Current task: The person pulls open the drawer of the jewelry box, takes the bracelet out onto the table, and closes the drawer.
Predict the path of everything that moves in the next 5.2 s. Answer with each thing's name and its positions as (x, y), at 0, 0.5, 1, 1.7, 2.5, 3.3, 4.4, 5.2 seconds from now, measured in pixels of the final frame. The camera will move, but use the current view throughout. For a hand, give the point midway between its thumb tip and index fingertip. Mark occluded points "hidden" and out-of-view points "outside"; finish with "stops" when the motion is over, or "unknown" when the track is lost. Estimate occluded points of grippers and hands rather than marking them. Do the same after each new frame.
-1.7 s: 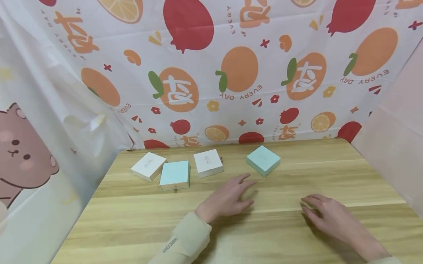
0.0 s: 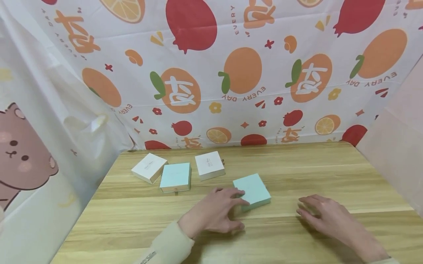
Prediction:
mint green jewelry box with drawer: (252, 191) (249, 195) (249, 195) (238, 205) (229, 212) (227, 208) stops
left hand: (236, 217) (237, 202) (236, 204) (226, 213) (216, 220) (214, 217) (217, 215) (218, 215)
right hand: (288, 207) (279, 200) (273, 198) (251, 199) (232, 210) (230, 207) (231, 205) (234, 205)

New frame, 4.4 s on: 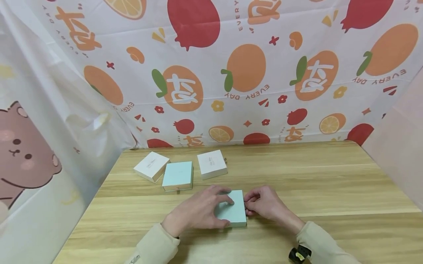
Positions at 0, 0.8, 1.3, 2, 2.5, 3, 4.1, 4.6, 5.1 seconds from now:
right hand: (233, 205) (237, 205) (239, 205) (240, 205) (241, 201) (241, 202) (244, 202) stops

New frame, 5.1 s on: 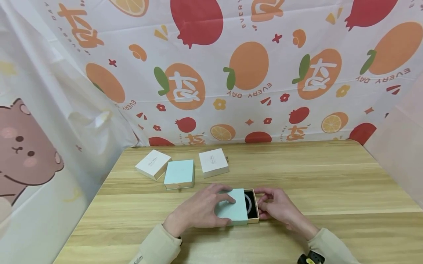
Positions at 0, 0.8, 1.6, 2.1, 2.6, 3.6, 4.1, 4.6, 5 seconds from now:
right hand: (246, 201) (247, 200) (249, 199) (251, 200) (251, 199) (253, 200) (256, 200) (260, 199) (261, 200)

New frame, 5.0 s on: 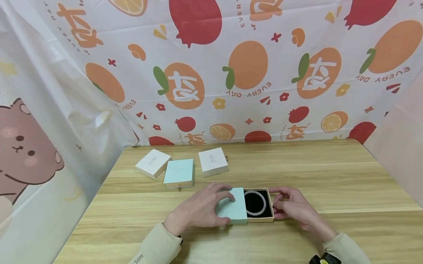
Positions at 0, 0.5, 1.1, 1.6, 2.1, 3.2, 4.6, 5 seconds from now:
pale translucent bangle bracelet: (254, 202) (254, 202) (254, 202) (254, 202) (258, 204) (260, 204) (273, 195) (277, 191)
right hand: (261, 199) (263, 200) (266, 193) (254, 199) (252, 199) (255, 195) (271, 190) (275, 187)

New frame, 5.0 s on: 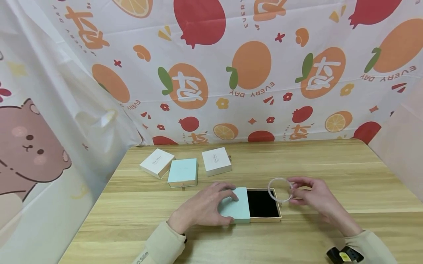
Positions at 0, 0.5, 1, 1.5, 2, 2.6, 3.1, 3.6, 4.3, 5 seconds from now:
pale translucent bangle bracelet: (280, 190) (287, 185) (294, 182) (297, 175) (300, 169) (302, 167) stops
right hand: (279, 187) (287, 183) (293, 178) (295, 172) (299, 168) (300, 167) (299, 167) (299, 168) (297, 168) (269, 202)

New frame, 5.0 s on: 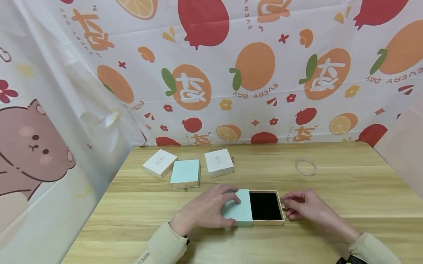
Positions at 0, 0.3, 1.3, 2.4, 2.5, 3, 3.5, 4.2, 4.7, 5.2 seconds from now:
right hand: (272, 204) (270, 206) (267, 205) (264, 204) (264, 204) (262, 205) (261, 205) stops

